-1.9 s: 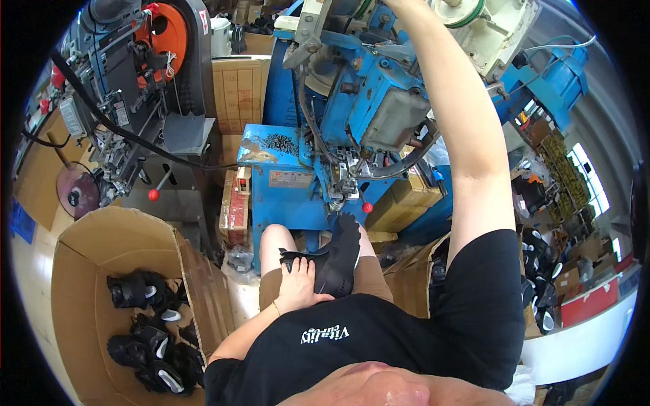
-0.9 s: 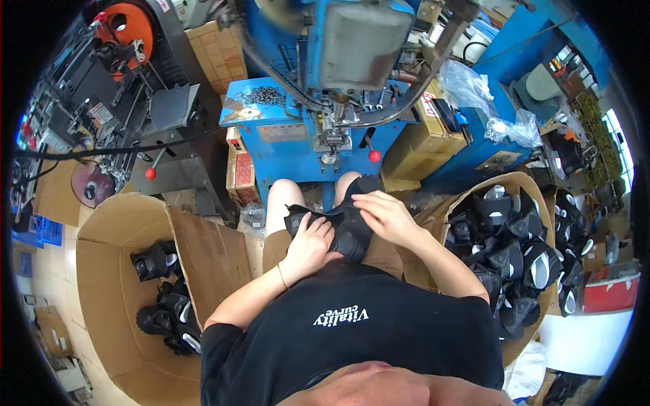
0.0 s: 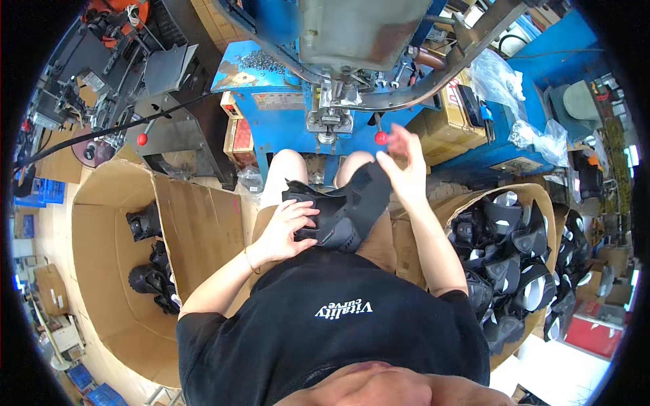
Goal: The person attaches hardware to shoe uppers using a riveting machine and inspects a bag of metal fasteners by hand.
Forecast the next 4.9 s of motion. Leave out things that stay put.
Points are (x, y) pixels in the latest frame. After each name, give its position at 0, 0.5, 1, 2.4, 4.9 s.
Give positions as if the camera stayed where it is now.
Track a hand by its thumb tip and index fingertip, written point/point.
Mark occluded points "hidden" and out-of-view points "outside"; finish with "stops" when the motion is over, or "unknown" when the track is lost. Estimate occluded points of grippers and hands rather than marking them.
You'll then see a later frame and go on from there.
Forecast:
right hand: (377, 154)/(391, 135) (398, 105)/(393, 99) (404, 108)/(398, 103) stops

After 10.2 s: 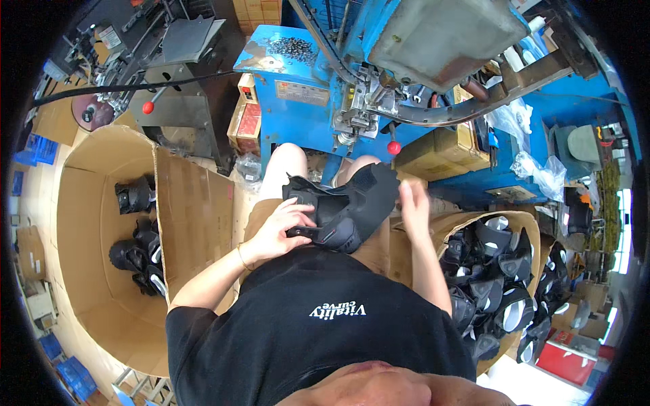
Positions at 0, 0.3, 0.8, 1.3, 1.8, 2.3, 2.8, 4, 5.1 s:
black shoe upper: (347, 210) (363, 203) (361, 208) (373, 158) (369, 157) (371, 157) (371, 157) (370, 218) (373, 213)
left hand: (308, 244)/(309, 231) (328, 194)/(326, 186) (328, 179)/(332, 177) (345, 115)/(339, 106) (355, 101)/(342, 87) (346, 99)/(330, 93) (349, 124)/(340, 119) (366, 114)/(363, 110) (300, 61)/(296, 57)
right hand: (400, 184)/(397, 184) (391, 207)/(396, 192) (401, 191)/(377, 190) (397, 154)/(398, 145) (396, 147)/(392, 144) (395, 147)/(395, 141) (388, 159)/(389, 146) (385, 222)/(382, 212) (386, 220)/(383, 206)

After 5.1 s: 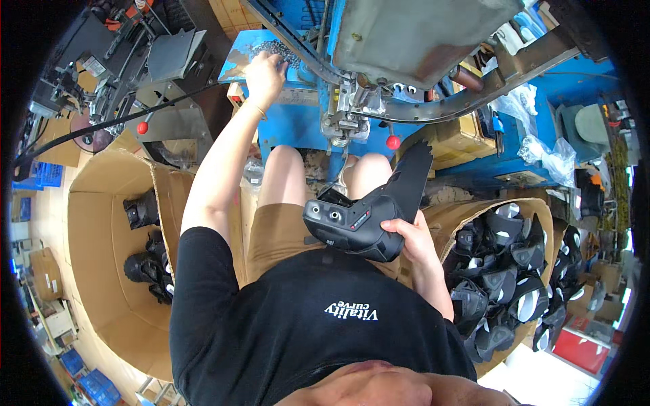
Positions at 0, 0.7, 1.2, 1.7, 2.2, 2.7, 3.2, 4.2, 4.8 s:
black shoe upper: (370, 216) (366, 215) (368, 216) (367, 216) (361, 175) (356, 148) (350, 149) (358, 187) (356, 165)
left hand: (283, 64)/(278, 61) (271, 58)/(269, 53) (307, 80)/(304, 76) (351, 123)/(348, 111) (327, 162)/(313, 140) (332, 109)/(319, 96) (328, 114)/(309, 96) (319, 153)/(322, 151) (342, 128)/(331, 130)
right hand: (384, 223)/(380, 209) (380, 222)/(375, 208) (380, 225)/(377, 209) (380, 224)/(377, 211) (374, 180)/(377, 159) (376, 137)/(382, 133) (369, 140)/(371, 134) (347, 200)/(345, 192) (361, 166)/(365, 147)

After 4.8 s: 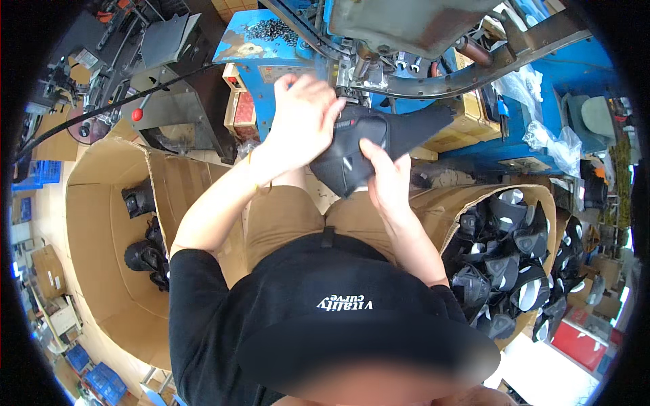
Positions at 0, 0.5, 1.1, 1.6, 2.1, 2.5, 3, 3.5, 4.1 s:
black shoe upper: (357, 142) (348, 127) (347, 129) (363, 151) (358, 137) (349, 132) (347, 132) (357, 170) (343, 125)
left hand: (342, 103)/(330, 106) (337, 78)/(328, 84) (336, 75)/(328, 81) (341, 119)/(330, 120) (347, 101)/(334, 102) (335, 89)/(322, 95) (335, 87)/(322, 93) (336, 163)/(332, 145) (338, 97)/(316, 73)
right hand: (362, 143)/(366, 124) (359, 115)/(360, 107) (375, 111)/(372, 107) (366, 147)/(363, 129) (401, 132)/(389, 126) (381, 119)/(371, 115) (383, 118)/(371, 114) (377, 168)/(368, 154) (379, 114)/(364, 118)

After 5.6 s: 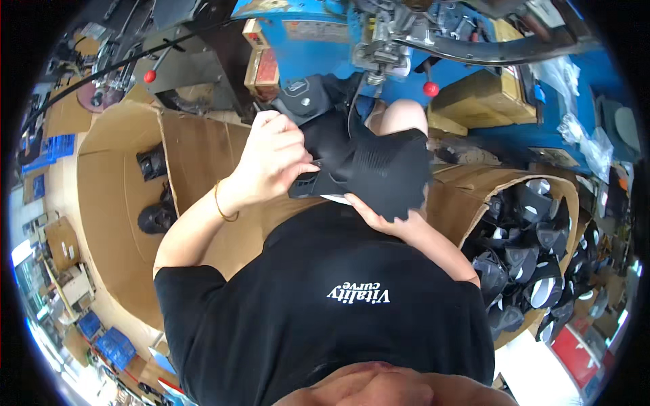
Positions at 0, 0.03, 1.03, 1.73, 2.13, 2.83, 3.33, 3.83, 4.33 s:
black shoe upper: (350, 150) (348, 152) (289, 135) (252, 132) (271, 147) (321, 146) (320, 145) (295, 183) (354, 177)
red-handled pliers: hidden hidden hidden hidden hidden (391, 187) (352, 175) (448, 138) (484, 58)
left hand: (309, 170)/(302, 159) (304, 172)/(298, 163) (272, 187)/(272, 180) (237, 148)/(249, 120) (226, 149)/(237, 137) (314, 174)/(307, 159) (317, 175)/(306, 162) (272, 206)/(265, 195) (346, 169)/(345, 169)
right hand: (349, 195)/(344, 179) (343, 197)/(340, 180) (318, 216)/(327, 198) (400, 141)/(400, 138) (467, 48)/(494, 44) (411, 218)/(413, 182) (375, 197)/(382, 156) (463, 155)/(468, 140) (482, 64)/(500, 69)

